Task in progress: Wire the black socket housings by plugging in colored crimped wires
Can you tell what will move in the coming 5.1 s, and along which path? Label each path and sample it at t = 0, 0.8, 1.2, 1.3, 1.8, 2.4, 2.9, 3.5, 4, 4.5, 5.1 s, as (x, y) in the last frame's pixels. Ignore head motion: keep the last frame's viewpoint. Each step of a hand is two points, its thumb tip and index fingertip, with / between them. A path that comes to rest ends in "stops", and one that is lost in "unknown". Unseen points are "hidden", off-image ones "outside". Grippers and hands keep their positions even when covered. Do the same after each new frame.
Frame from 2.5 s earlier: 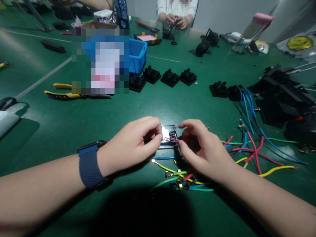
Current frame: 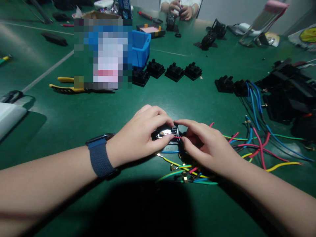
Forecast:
black socket housing with metal plate and thin leads: (167, 134) (162, 125) (162, 125) (162, 125) (162, 125) (163, 124) (166, 132) stops
red crimped wire with black sleeve: hidden hidden hidden hidden hidden (184, 142) (191, 127) (184, 131) (189, 131) (182, 134) (185, 131)
left hand: (172, 136)/(173, 129) (168, 126)/(166, 120) (168, 127)/(166, 120) (168, 127)/(166, 120) (168, 126)/(166, 120) (168, 127)/(167, 120) (172, 135)/(172, 128) stops
right hand: (184, 141)/(174, 126) (187, 138)/(182, 132) (188, 145)/(187, 148) (189, 150)/(191, 155) (198, 150)/(198, 152) (191, 146)/(191, 149) (193, 130)/(191, 129) (188, 133)/(184, 133) (188, 134)/(185, 137) (187, 138)/(183, 141) (188, 136)/(183, 136)

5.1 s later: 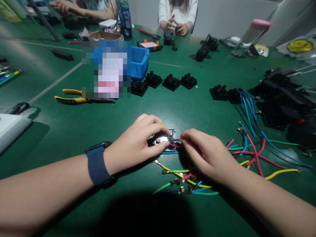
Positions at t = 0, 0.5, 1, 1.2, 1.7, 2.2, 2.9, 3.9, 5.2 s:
black socket housing with metal plate and thin leads: (162, 140) (163, 139) (164, 140) (166, 139) (167, 139) stops
red crimped wire with black sleeve: (182, 139) (181, 140) (180, 140) (180, 140) (180, 140) (180, 140) (177, 143) stops
left hand: (169, 143)/(170, 136) (168, 144)/(169, 136) (168, 143)/(169, 137) (166, 145)/(170, 142) (165, 145)/(171, 143) (166, 146)/(170, 144) (167, 149)/(170, 147) stops
right hand: (185, 144)/(180, 144) (182, 144)/(178, 144) (182, 144)/(179, 143) (182, 144)/(178, 143) (183, 144)/(178, 143) (183, 143)/(178, 143) (181, 148)/(179, 150) stops

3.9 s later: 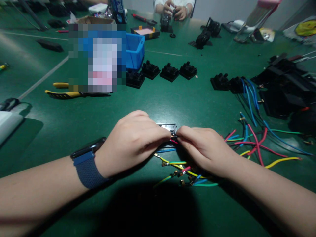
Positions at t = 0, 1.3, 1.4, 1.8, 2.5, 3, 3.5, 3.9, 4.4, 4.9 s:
right hand: (180, 140)/(177, 144) (180, 140)/(177, 144) (180, 140)/(178, 144) (180, 141)/(177, 145) (180, 141)/(178, 147) (180, 141)/(177, 146) (179, 140)/(177, 146) (178, 140)/(179, 147) (180, 138)/(186, 147) (179, 139)/(184, 146)

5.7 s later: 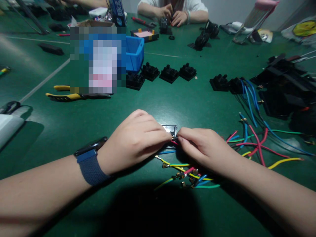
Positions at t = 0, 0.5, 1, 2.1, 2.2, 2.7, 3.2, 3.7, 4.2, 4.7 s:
black socket housing with metal plate and thin leads: (168, 134) (168, 133) (168, 135) (168, 134) (168, 134) (168, 134) (166, 134) (164, 134) (159, 133) (159, 134)
left hand: (167, 144)/(171, 140) (166, 143)/(171, 139) (164, 142)/(170, 136) (167, 143)/(170, 138) (167, 143)/(170, 138) (166, 142)/(170, 138) (167, 140)/(171, 129) (166, 139)/(172, 131) (162, 136)/(168, 126) (165, 136)/(169, 126)
right hand: (179, 140)/(184, 148) (179, 140)/(179, 146) (179, 140)/(180, 146) (180, 141)/(179, 147) (180, 141)/(179, 147) (180, 140)/(178, 145) (179, 140)/(180, 146) (182, 141)/(181, 140) (186, 138)/(183, 137) (184, 138)/(181, 137)

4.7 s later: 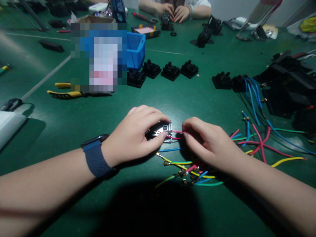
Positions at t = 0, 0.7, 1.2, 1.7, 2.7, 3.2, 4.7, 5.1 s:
red crimped wire with black sleeve: (180, 132) (180, 132) (181, 131) (180, 132) (183, 131) (183, 129) (190, 130) (190, 130)
red crimped wire with black sleeve: (255, 144) (255, 144) (255, 144) (255, 144) (255, 144) (255, 144) (247, 140) (249, 134)
right hand: (186, 136)/(182, 136) (185, 136)/(182, 135) (185, 136)/(182, 135) (185, 135)/(182, 135) (188, 134)/(188, 133) (187, 148)/(185, 147) (177, 157)/(176, 156) (178, 156)/(176, 155)

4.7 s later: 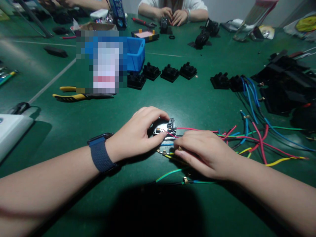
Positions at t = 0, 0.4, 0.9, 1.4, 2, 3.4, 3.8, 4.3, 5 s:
red crimped wire with black sleeve: (244, 138) (247, 132) (245, 130) (238, 130) (248, 129) (237, 118) (233, 120) (230, 121) (231, 122)
left hand: (166, 132)/(170, 122) (166, 132)/(170, 122) (166, 133)/(169, 122) (167, 133)/(170, 122) (166, 134)/(169, 122) (164, 141)/(173, 126) (166, 139)/(174, 126) (169, 139)/(173, 127) (168, 141)/(172, 128)
right hand: (177, 155)/(176, 154) (177, 154)/(177, 154) (178, 150)/(177, 149) (180, 148)/(179, 148) (204, 133)/(203, 126) (190, 129)/(185, 124) (189, 128)/(184, 127) (188, 130)/(183, 130) (188, 131)/(182, 131)

